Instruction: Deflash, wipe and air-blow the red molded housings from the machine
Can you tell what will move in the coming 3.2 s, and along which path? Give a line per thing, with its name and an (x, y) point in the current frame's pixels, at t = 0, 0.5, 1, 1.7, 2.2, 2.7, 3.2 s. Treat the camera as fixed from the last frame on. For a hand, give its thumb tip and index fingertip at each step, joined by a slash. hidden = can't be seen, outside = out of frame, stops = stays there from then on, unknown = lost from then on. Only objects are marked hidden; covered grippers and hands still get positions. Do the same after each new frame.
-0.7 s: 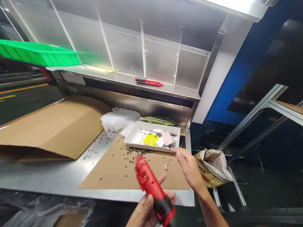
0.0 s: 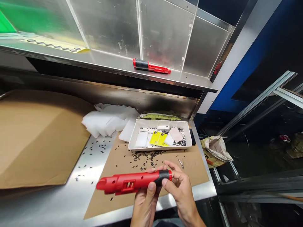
red and black molded housing: (135, 182) (125, 171) (124, 154) (134, 153) (126, 138) (118, 145) (131, 155)
small metal clippers: (182, 164) (182, 164) (182, 164) (182, 164) (182, 164) (180, 161) (175, 163)
left hand: (152, 180)/(153, 171) (145, 168)/(144, 162) (137, 152)/(139, 148) (135, 152)/(143, 149) (138, 145)/(134, 140) (120, 143)/(125, 142) (125, 153)/(138, 146)
right hand: (161, 181)/(157, 176) (152, 164)/(150, 162) (154, 156)/(154, 159) (144, 176)/(141, 162) (181, 147)/(179, 150) (179, 161)/(180, 160) (176, 158)/(172, 157)

